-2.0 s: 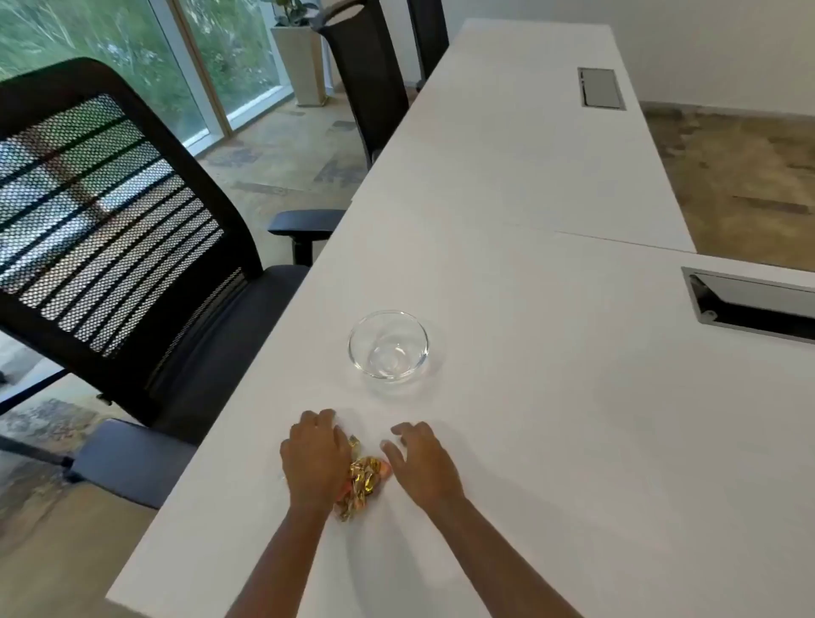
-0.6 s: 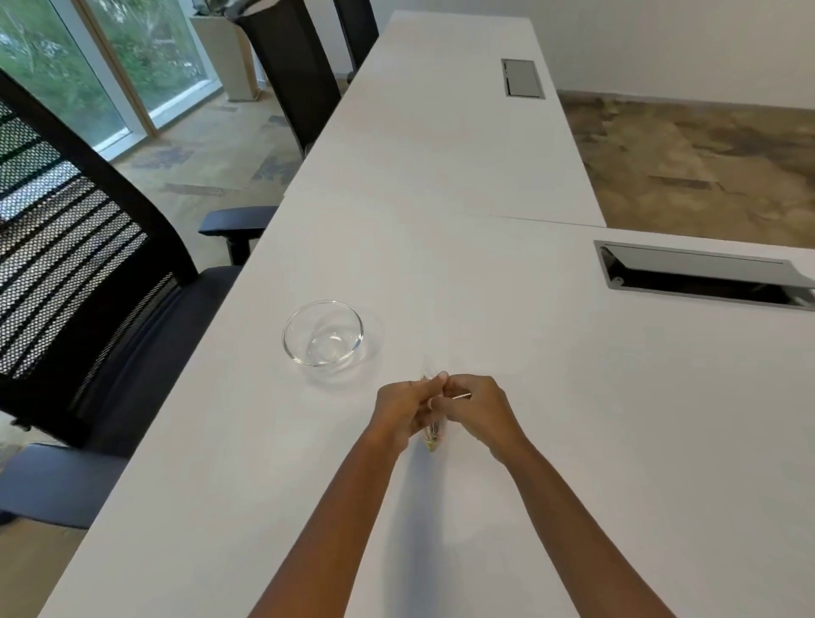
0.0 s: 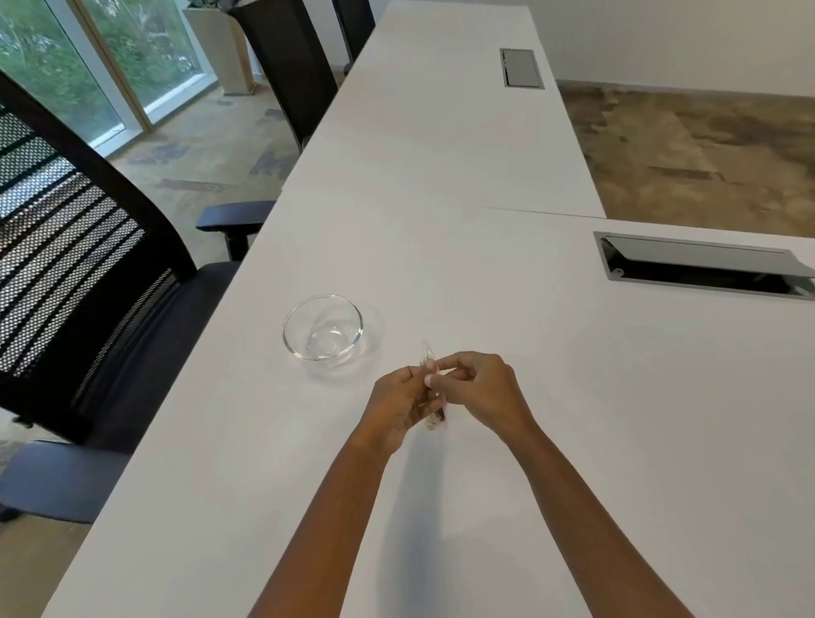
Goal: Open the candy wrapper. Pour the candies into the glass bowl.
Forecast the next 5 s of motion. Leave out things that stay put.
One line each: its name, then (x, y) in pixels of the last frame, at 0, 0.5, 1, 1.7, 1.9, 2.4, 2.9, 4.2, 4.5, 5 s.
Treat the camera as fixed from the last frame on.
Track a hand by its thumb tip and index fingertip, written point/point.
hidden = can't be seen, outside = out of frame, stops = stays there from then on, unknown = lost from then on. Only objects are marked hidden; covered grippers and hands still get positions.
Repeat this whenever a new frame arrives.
clear plastic candy bag: (433, 392) (440, 377) (445, 373) (451, 374) (444, 376) (455, 375) (456, 362) (408, 313) (361, 312) (329, 321)
bunch of colorful wrapped candies: (436, 412) (440, 393) (443, 388) (450, 382) (442, 391) (454, 378) (448, 363) (419, 319) (369, 313) (325, 326)
left hand: (435, 358)/(446, 375) (447, 342)/(443, 358) (444, 343)/(451, 347) (435, 343)/(445, 350) (430, 347)/(439, 350) (439, 371)/(445, 377) (424, 344)/(435, 350) (295, 302)/(279, 295) (284, 328)/(286, 338) (283, 336)/(296, 340)
right hand: (428, 377)/(430, 372) (451, 353)/(445, 363) (455, 345)/(446, 350) (468, 346)/(470, 348) (442, 364)/(458, 362) (463, 368)/(467, 364) (489, 351)/(488, 358) (444, 295)/(425, 302) (396, 289)/(376, 294) (334, 281)/(320, 298)

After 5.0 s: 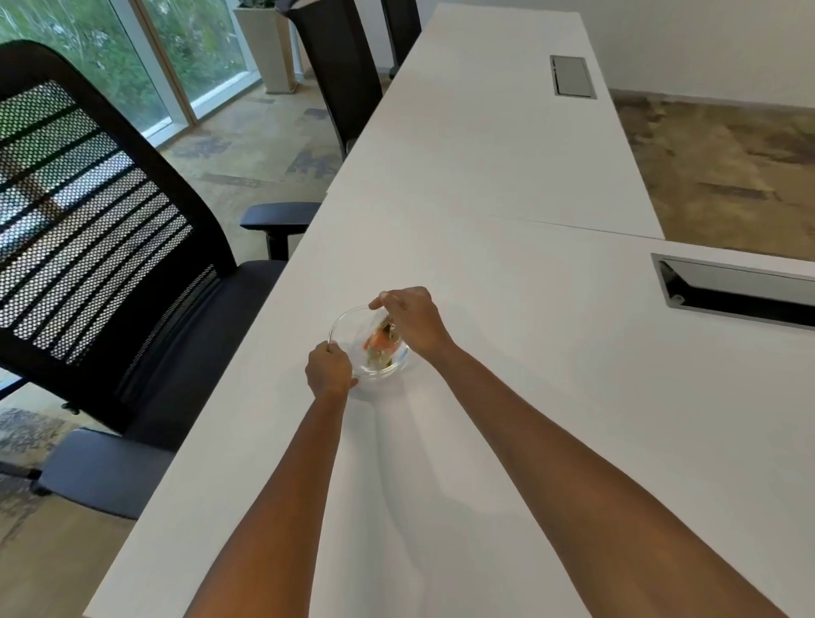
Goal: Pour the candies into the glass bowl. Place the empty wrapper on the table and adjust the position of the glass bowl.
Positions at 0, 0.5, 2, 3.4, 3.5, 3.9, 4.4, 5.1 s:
clear plastic candy bag: (381, 336) (372, 323) (418, 310) (422, 409) (409, 418) (361, 444) (354, 451) (354, 451)
left hand: (330, 346)/(340, 350) (329, 345)/(341, 349) (379, 346)/(369, 317) (374, 381)/(390, 387) (360, 387)/(371, 396) (321, 406)/(321, 404) (309, 393)/(299, 387) (319, 330)/(336, 334)
right hand: (387, 295)/(370, 310) (365, 275)/(352, 285) (461, 294)/(442, 292) (449, 425)/(446, 424) (437, 444)/(439, 441) (372, 468)/(385, 458) (375, 423)/(408, 404) (410, 328)/(399, 332)

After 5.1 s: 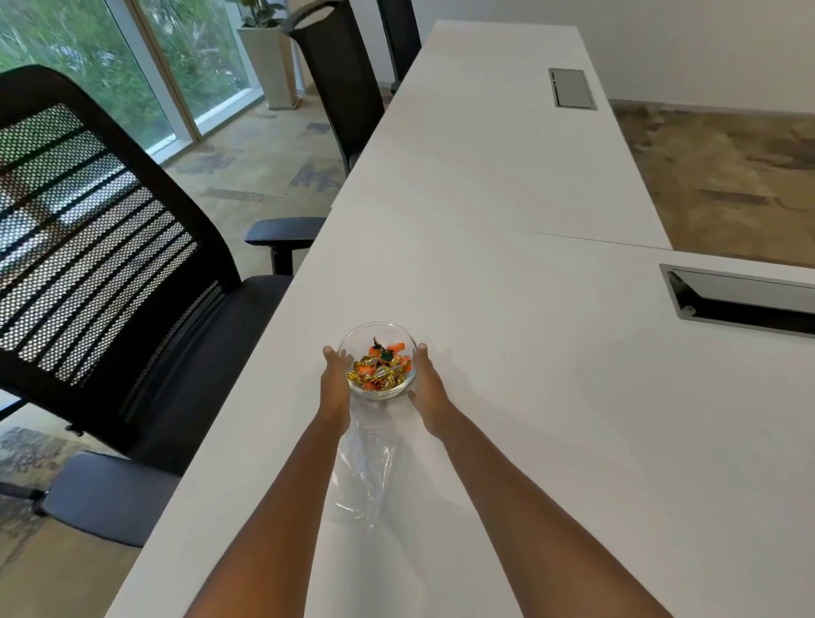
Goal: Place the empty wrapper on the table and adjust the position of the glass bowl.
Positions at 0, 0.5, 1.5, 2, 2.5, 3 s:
bunch of colorful wrapped candies: (379, 368) (393, 354) (673, 342) (662, 390) (647, 411) (642, 417)
clear glass bowl: (378, 361) (387, 346) (607, 320) (601, 368) (591, 393) (588, 399)
left hand: (327, 349)/(343, 351) (343, 342)/(355, 335) (552, 299)/(556, 295) (558, 352)/(557, 344) (555, 377)/(552, 367) (554, 384)/(550, 372)
right hand: (418, 345)/(407, 348) (423, 339)/(417, 327) (672, 317)/(647, 304) (654, 366)/(631, 356) (640, 389)/(620, 380) (633, 393)/(616, 389)

